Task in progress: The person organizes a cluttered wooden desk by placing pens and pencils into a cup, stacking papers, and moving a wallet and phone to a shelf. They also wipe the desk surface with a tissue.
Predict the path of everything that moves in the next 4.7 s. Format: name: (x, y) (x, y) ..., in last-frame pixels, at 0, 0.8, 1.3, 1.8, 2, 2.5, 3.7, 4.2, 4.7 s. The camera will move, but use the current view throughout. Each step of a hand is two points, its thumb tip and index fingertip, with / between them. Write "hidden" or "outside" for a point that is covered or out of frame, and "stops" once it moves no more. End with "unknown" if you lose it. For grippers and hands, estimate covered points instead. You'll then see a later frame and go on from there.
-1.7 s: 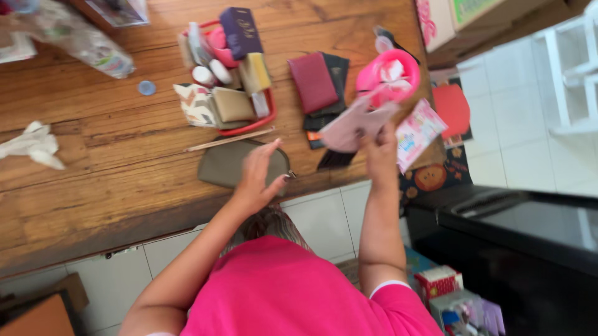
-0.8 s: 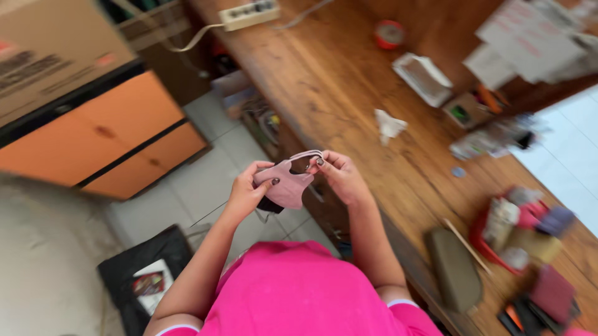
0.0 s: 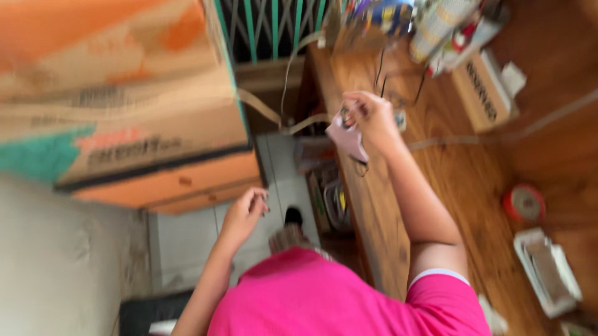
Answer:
pink and black face masks: (347, 138) (293, 38) (296, 24) (301, 28) (296, 21) (319, 33) stops
left hand: (263, 196)/(266, 194) (298, 85)/(303, 81) (297, 92)/(303, 88) (298, 93)/(304, 89) (298, 93)/(302, 90) (305, 103)/(309, 101) (474, 327)/(482, 325) outside outside
right hand: (348, 103)/(344, 93) (302, 15)/(302, 13) outside (317, 4)/(318, 7) (311, 7)/(312, 8) (343, 57)/(352, 38) outside outside outside

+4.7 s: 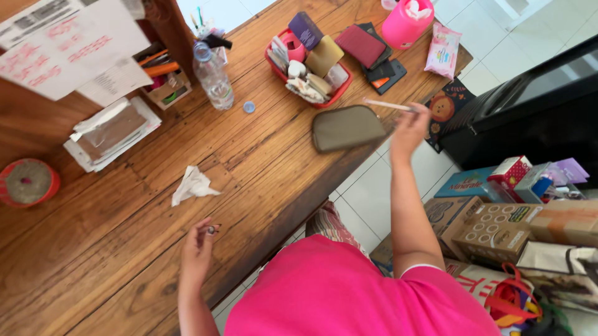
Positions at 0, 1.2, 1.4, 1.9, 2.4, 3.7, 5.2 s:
olive green zip pouch: (348, 129) (353, 120) (355, 123) (330, 166) outside outside outside
thin wooden stick: (391, 106) (361, 83) stops
maroon and black wallets: (363, 46) (367, 23) (364, 25) (400, 6) (229, 326) outside outside
left hand: (212, 228)/(210, 217) (320, 144)/(315, 137) (320, 146)/(315, 137) (294, 194)/(286, 184) outside outside outside
right hand: (406, 111)/(406, 106) (363, 31)/(382, 25) (358, 40)/(373, 38) (399, 27)/(391, 5) (247, 294)/(212, 284) outside outside

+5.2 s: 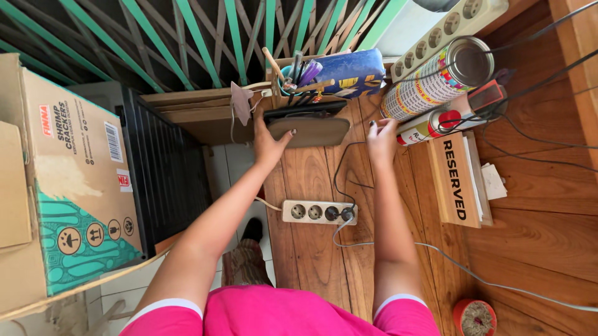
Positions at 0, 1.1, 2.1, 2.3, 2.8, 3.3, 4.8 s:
olive green zip pouch: (311, 132) (315, 135) (357, 173) stops
left hand: (291, 131)/(260, 109) (290, 133)/(279, 127) (290, 159)/(261, 133) (298, 201)/(278, 169) outside outside outside
right hand: (374, 121)/(379, 120) (350, 116)/(355, 111) (359, 156)/(384, 134) (369, 214)/(388, 200) outside outside outside

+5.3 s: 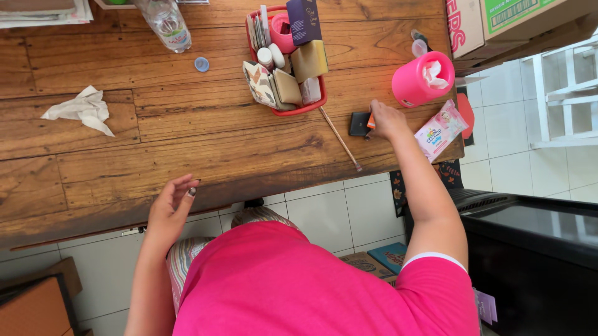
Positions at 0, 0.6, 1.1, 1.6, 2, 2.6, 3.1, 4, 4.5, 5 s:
dark smartphone: (362, 124) (275, 174) (55, 218) outside outside outside stops
orange phone battery: (371, 121) (288, 160) (159, 180) outside outside outside outside outside outside outside
crumpled white tissue: (82, 109) (82, 109) (82, 109) (82, 109) (82, 109) (82, 109) (14, 90) outside outside outside
left hand: (192, 194)/(191, 178) (238, 201)/(233, 176) (18, 206)/(63, 190) outside outside outside outside outside outside outside
right hand: (370, 138)/(373, 112) (284, 170)/(275, 158) (156, 158)/(153, 161) outside outside outside (3, 88)/outside outside outside outside

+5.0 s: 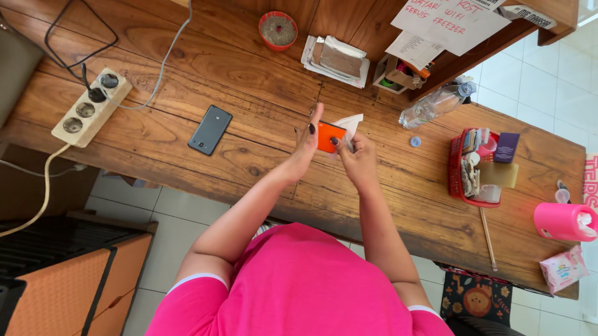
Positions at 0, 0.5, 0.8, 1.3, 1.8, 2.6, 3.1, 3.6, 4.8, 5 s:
dark smartphone: (210, 130) (210, 130) (210, 130) (210, 130) (210, 130) (200, 126) (218, 114) (239, 108) (254, 107) (270, 104)
orange phone battery: (329, 137) (308, 154) (276, 159) (219, 86) (223, 24) (210, 5) stops
crumpled white tissue: (349, 129) (314, 156) (285, 161) (307, 114) (300, 119) stops
left hand: (310, 126)/(317, 104) (300, 144)/(294, 128) (257, 152)/(258, 159) (197, 84)/(203, 87) (206, 1)/(205, 3) (153, 118)/(157, 111) (201, 124)/(198, 111) (212, 108)/(203, 69) (231, 107)/(227, 89) (233, 109)/(232, 94)
right hand: (335, 140)/(335, 137) (309, 151)/(306, 148) (286, 149)/(287, 154) (303, 127)/(318, 98) (248, 115)/(243, 97) (212, 119)/(190, 105) (213, 120)/(222, 109) (231, 118)/(241, 107) (246, 108)/(251, 111) (269, 101)/(265, 108)

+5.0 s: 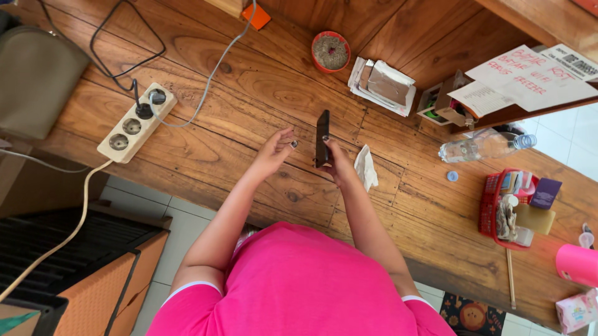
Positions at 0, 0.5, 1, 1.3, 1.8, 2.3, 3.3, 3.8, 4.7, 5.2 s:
dark smartphone: (322, 138) (317, 138) (299, 142) (293, 138) (297, 140) (302, 131) outside outside outside outside
left hand: (292, 146)/(290, 128) (293, 146)/(293, 133) (297, 143)/(301, 127) (287, 147)/(296, 121) (297, 152)/(299, 119) (301, 143)/(303, 109) (271, 0)/outside (269, 16)/(265, 8) (274, 102)/(278, 97) (312, 144)/(319, 140)
right hand: (329, 141)/(321, 145) (319, 147)/(317, 145) (298, 156)/(301, 142) (297, 165)/(312, 130) (318, 163)/(326, 129) (305, 164)/(317, 114) outside outside (391, 128)/(405, 107) (416, 215)/(438, 200)

